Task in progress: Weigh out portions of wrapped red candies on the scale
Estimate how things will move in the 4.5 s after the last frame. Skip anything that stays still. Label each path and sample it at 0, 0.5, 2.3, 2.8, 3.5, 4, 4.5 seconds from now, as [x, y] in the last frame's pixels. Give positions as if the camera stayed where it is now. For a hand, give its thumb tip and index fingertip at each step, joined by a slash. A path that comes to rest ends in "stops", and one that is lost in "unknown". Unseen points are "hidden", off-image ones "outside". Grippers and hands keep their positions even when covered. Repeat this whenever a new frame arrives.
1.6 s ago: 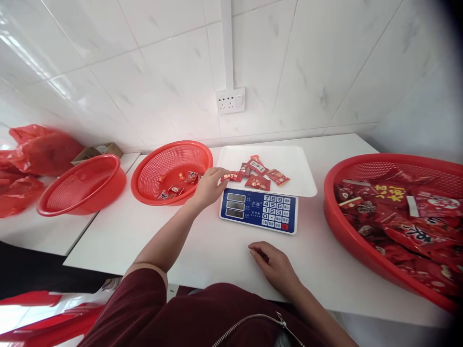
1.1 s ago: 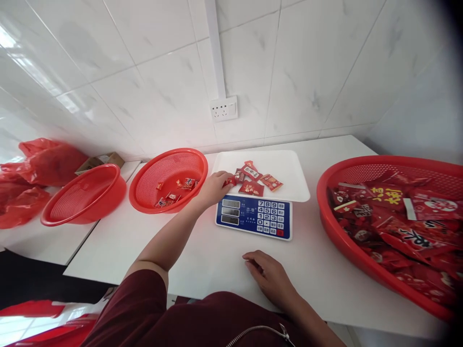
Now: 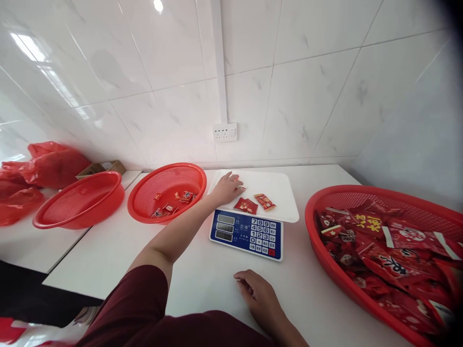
red plastic colander basket: [79, 200] [79, 200] [79, 200] [61, 229] [145, 254] [126, 248] [166, 201]
orange-red candy packet: [265, 201] [249, 195] stops
left hand: [246, 191]/[245, 187] [255, 200]/[254, 196] [124, 200]/[107, 190] [117, 209]/[110, 198] [148, 199]/[144, 196] [111, 210]/[103, 203] [135, 205]/[134, 191]

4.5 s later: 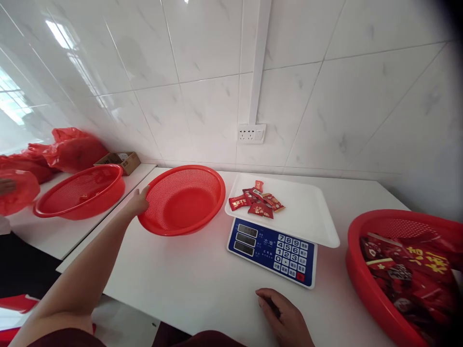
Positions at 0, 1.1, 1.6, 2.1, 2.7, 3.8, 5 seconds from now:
dark red candy packet with gold print: [261, 209] [261, 209] [261, 209] [261, 209] [252, 200] [185, 215] [185, 215]
orange-red candy packet: [273, 202] [273, 202] [273, 202] [273, 202] hidden [190, 193] [173, 194]
left hand: [152, 201]/[151, 186] [207, 187]/[205, 173] [179, 183]/[169, 170] [108, 203]/[140, 184] [185, 239]/[192, 224] [194, 238]/[201, 230] [197, 239]/[204, 232]
right hand: [260, 296]/[256, 294] [262, 316]/[251, 312] [262, 307]/[253, 300] [260, 258]/[256, 252] [259, 202]/[254, 201] [239, 179]/[240, 170] [252, 197]/[249, 194]

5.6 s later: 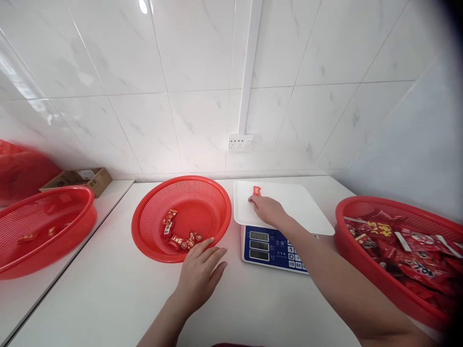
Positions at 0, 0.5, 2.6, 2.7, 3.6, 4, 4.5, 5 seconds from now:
dark red candy packet with white emblem: [251, 200] [182, 221] stops
small bright red candy: [257, 191] [254, 195] [187, 219] stops
red and white candy packet: hidden hidden hidden hidden hidden [280, 209] [254, 209] [254, 202]
dark red candy packet with round logo: hidden hidden hidden hidden hidden [291, 214] [267, 204] [270, 211]
small pinkish red candy: hidden hidden hidden hidden [393, 196] [292, 196] [281, 198] [290, 197]
left hand: [221, 261]/[226, 250] [222, 261]/[226, 250] [266, 219]/[262, 209] [266, 219]/[262, 209] [267, 223]/[268, 213] [281, 228]/[269, 205] [262, 214]/[254, 198] [262, 217]/[264, 206]
right hand: [254, 204]/[248, 201] [254, 196]/[250, 196] [374, 216]/[365, 210] [359, 220]/[356, 213] [395, 209]/[388, 202] [301, 213]/[296, 204] [284, 206]/[282, 203] [274, 219]/[268, 206]

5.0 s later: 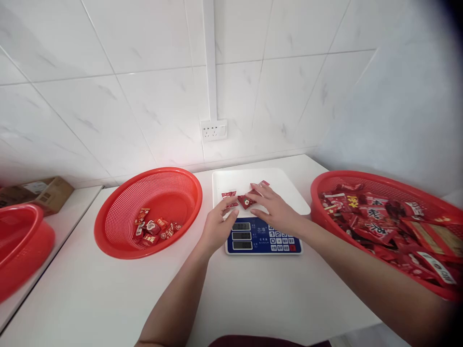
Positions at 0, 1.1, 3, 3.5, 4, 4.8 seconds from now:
left hand: [237, 209]/[239, 197] [244, 216]/[241, 201] [241, 216]/[240, 202] stops
right hand: [251, 209]/[245, 196] [367, 230]/[348, 216] unknown

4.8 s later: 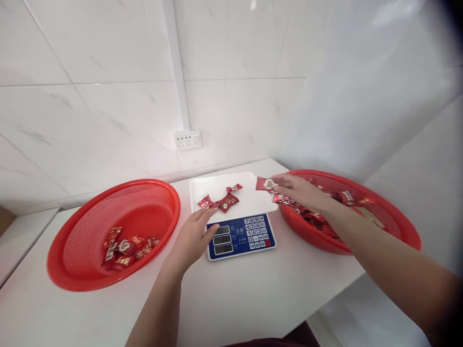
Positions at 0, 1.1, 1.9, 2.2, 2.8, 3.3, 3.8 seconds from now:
red plastic colander basket: [114, 233] [114, 233] [114, 233] [114, 233] [97, 218] [79, 221] [79, 221]
red candy packet with white label: [287, 201] [241, 213] stops
red and white candy packet: [265, 184] [217, 193] stops
left hand: [216, 224]/[218, 209] [199, 215]/[199, 202] [202, 216]/[192, 197] [191, 235]/[188, 223] [92, 258]/[85, 245] outside unknown
right hand: [273, 187]/[268, 182] [250, 205]/[243, 198] [262, 265]/[260, 272] [264, 266]/[258, 267] stops

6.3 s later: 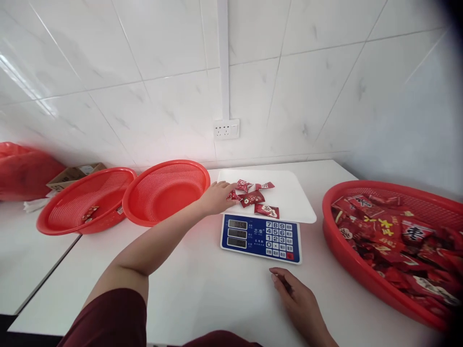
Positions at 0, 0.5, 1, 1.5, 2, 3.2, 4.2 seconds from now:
red and white candy packet: [231, 194] [206, 182] [161, 202] stops
red candy packet with white label: [267, 210] [267, 210] [267, 210] [267, 210] [267, 210] [267, 210] [220, 186]
red and white candy packet: [243, 186] [243, 186] [243, 186] [231, 179] [175, 199] stops
left hand: [236, 200]/[237, 186] [212, 185]/[209, 184] [230, 187]/[237, 178] [224, 183]/[233, 174] [217, 190]/[216, 184] [206, 195]/[206, 189] [214, 272]/[232, 243]
right hand: [273, 277]/[269, 274] [273, 277]/[268, 275] [273, 277]/[268, 276] [273, 278]/[268, 276] [272, 279]/[268, 277] [272, 275]/[268, 272] [218, 186]/[220, 173]

